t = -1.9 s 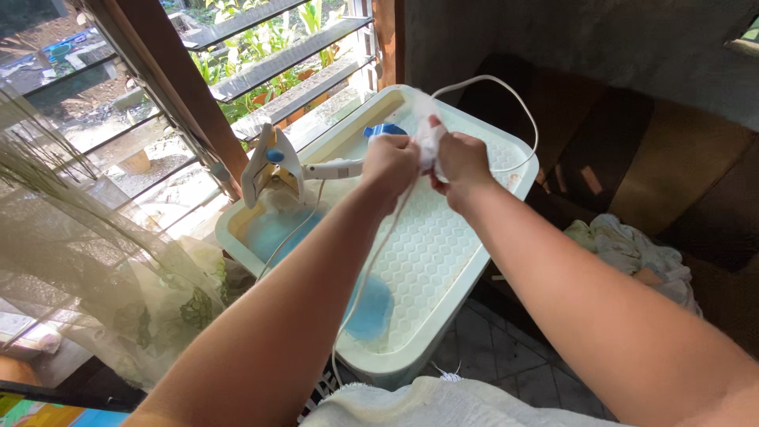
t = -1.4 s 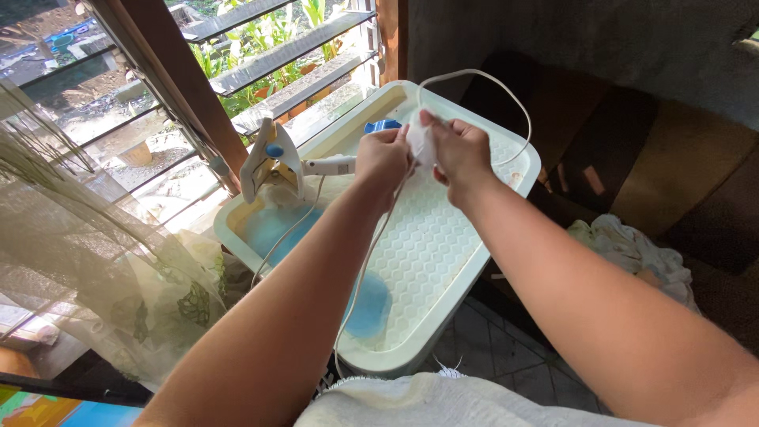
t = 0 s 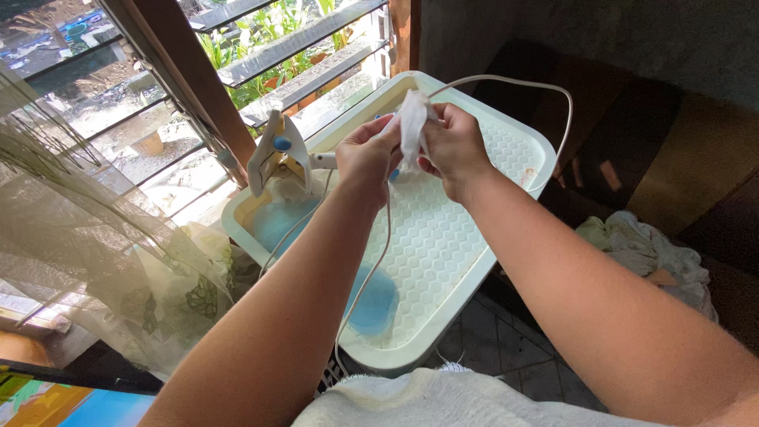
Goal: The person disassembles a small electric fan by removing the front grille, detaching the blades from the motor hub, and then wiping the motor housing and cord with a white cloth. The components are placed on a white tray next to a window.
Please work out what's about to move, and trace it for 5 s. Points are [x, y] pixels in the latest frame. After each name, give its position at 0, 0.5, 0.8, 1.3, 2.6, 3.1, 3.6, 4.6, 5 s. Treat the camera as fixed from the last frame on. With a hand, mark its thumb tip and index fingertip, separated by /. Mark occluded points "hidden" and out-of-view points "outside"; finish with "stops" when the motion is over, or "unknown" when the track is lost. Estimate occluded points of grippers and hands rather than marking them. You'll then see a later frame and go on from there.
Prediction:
white cloth: [412, 125] [427, 113] [398, 140] [394, 137] [400, 131] [404, 107] [407, 91] [438, 92] [400, 100]
white power cord with plug and switch: [389, 190] [420, 176] [412, 188] [395, 182] [395, 183] [396, 190] [399, 153] [415, 118] [375, 190]
left hand: [395, 118]/[395, 120] [408, 135]/[413, 131] [395, 145]/[396, 132] [391, 143]/[390, 129] [386, 117]/[397, 116] [387, 121]/[401, 118] [396, 96]/[394, 108] [406, 115]/[414, 126] [390, 109]/[394, 116]
right hand: [409, 108]/[415, 118] [427, 97]/[423, 121] [395, 126]/[397, 129] [394, 120]/[392, 129] [407, 108]/[402, 111] [410, 102]/[409, 116] [414, 106]/[409, 104] [440, 81]/[433, 94] [405, 103]/[398, 109]

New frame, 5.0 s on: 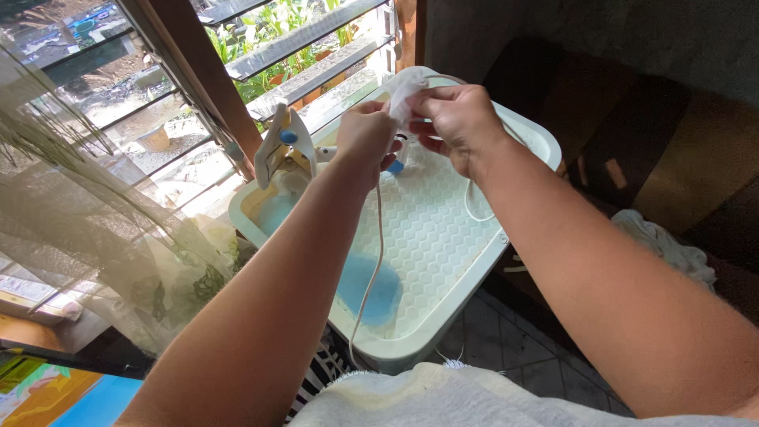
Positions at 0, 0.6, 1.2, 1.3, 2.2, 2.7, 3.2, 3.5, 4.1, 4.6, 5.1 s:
white cloth: [404, 94] [466, 63] [490, 73] [505, 72] [467, 60] [443, 89] [415, 118] [435, 95] [401, 126] [417, 126] [394, 144]
white power cord with plug and switch: [379, 184] [423, 112] [423, 135] [404, 141] [377, 146] [344, 215] [374, 200] [355, 223] [384, 210] [391, 217] [369, 230]
left hand: [395, 103]/[398, 111] [411, 107]/[421, 139] [407, 129]/[411, 164] [386, 141]/[390, 175] [368, 156]/[364, 172] [384, 157]/[378, 172] [408, 139]/[404, 153] [392, 179]/[384, 187] [406, 158]/[398, 166] [416, 152]/[413, 164] [398, 162]/[394, 174]
right hand: [410, 96]/[403, 102] [458, 77]/[455, 76] [483, 89]/[481, 81] [492, 89]/[489, 75] [465, 69]/[458, 74] [440, 96]/[438, 99] [423, 121]/[419, 125] [432, 101]/[432, 105] [402, 125]/[405, 134] [421, 117]/[418, 126] [403, 148]/[414, 155]

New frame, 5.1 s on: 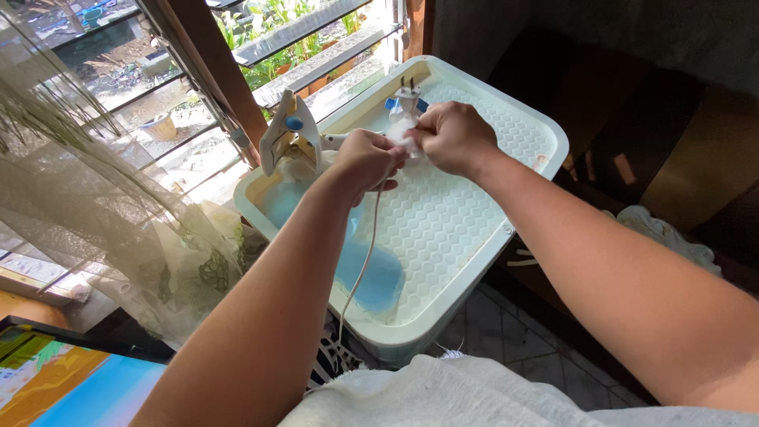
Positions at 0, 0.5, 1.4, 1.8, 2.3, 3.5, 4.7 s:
white cloth: [403, 133] [415, 109] [404, 107] [437, 115] [407, 116] [467, 97] [411, 192]
white power cord with plug and switch: [376, 219] [377, 219] [370, 237] [382, 231] [383, 241] [361, 229] [486, 177]
left hand: [406, 151]/[403, 163] [418, 159]/[417, 163] [410, 135]/[425, 146] [417, 145]/[422, 159] [410, 131]/[417, 152] [381, 115]/[396, 131] [411, 93]/[422, 93]
right hand: [412, 138]/[423, 145] [418, 114]/[414, 122] [409, 118]/[405, 118] [439, 97]/[441, 105] [411, 109]/[406, 108] [454, 115]/[456, 91] [432, 72]/[422, 68]

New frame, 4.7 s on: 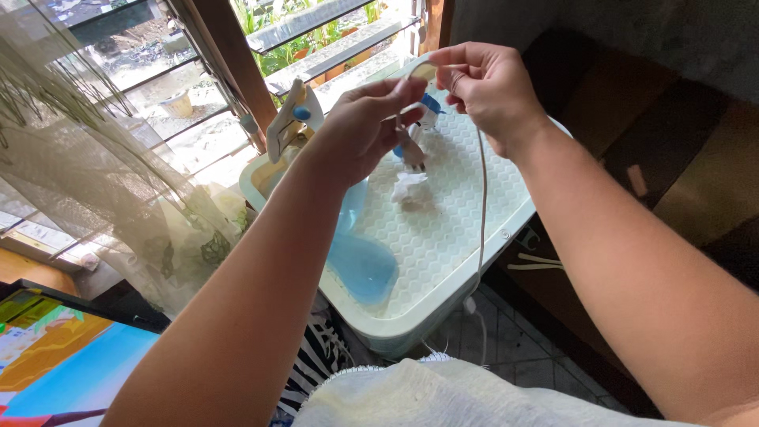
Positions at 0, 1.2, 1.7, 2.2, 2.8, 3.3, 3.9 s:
white power cord with plug and switch: [483, 178] [448, 172] [412, 180] [405, 186] [484, 153] [449, 154] [443, 153]
left hand: [414, 88]/[426, 88] [387, 63]/[403, 79] [391, 64]/[408, 86] [373, 73]/[386, 82] [371, 91]/[381, 98] [400, 98]/[417, 111] [398, 89]/[418, 110]
right hand: [436, 67]/[426, 62] [382, 116]/[384, 122] [404, 42]/[393, 37] [385, 70]/[379, 75] [400, 69]/[398, 64] [401, 45]/[405, 47] [401, 41]/[403, 41]

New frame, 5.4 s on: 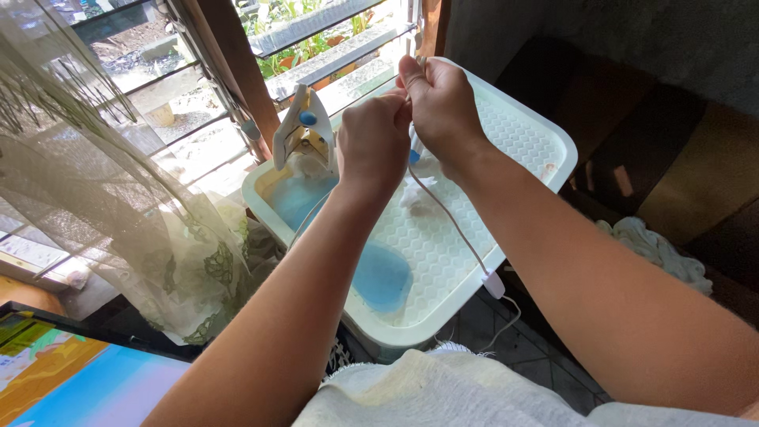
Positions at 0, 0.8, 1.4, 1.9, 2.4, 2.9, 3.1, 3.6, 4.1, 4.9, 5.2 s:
white power cord with plug and switch: [436, 202] [431, 204] [430, 193] [447, 172] [459, 143] [459, 138] [457, 139] [446, 133] [435, 139] [420, 197] [412, 200]
left hand: [412, 101]/[412, 105] [407, 97]/[420, 118] [402, 94]/[420, 105] [317, 48]/[336, 58] [410, 104]/[427, 122] [402, 82]/[438, 125] [413, 89]/[440, 117] [408, 88]/[424, 108] [403, 87]/[402, 105] [419, 102]/[412, 116] [422, 108]/[417, 124]
right hand: [405, 52]/[397, 84] [421, 56]/[402, 75] [417, 38]/[387, 59] [412, 113]/[405, 116] [426, 44]/[425, 49] [425, 50]/[423, 51] [430, 42]/[421, 49] [447, 45]/[424, 34] [417, 63]/[403, 72] [402, 63]/[405, 96] [402, 62]/[401, 84]

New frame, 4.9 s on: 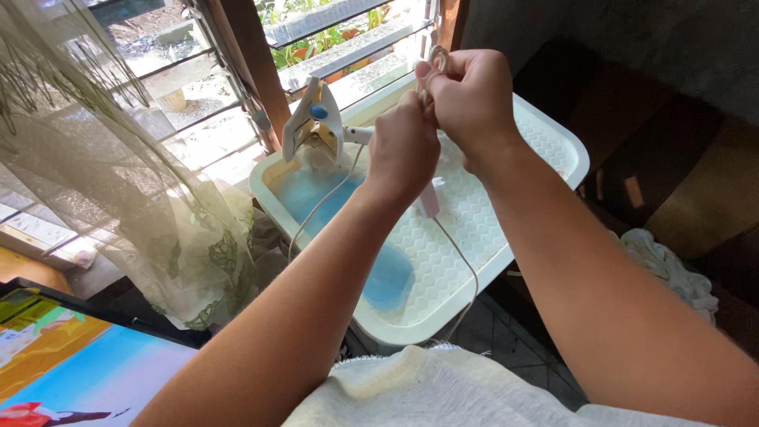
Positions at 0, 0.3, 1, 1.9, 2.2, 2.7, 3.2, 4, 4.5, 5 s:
white power cord with plug and switch: [428, 196] [421, 199] [398, 129] [409, 87] [421, 76] [421, 92] [401, 97] [425, 122] [414, 131] [415, 118]
left hand: [433, 101]/[425, 115] [435, 107]/[429, 123] [351, 35]/[371, 53] [407, 92]/[419, 116] [417, 77]/[430, 110] [440, 100]/[449, 128] [415, 103]/[418, 117] [417, 102]/[437, 131] [415, 102]/[426, 120] [414, 122]/[429, 130]
right hand: [418, 61]/[420, 94] [418, 60]/[416, 81] [399, 100]/[392, 138] [447, 45]/[450, 23] [451, 16]/[452, 29] [424, 20]/[425, 20] [459, 36]/[439, 33] [411, 76]/[405, 77] [403, 70]/[391, 76] [416, 59]/[396, 68]

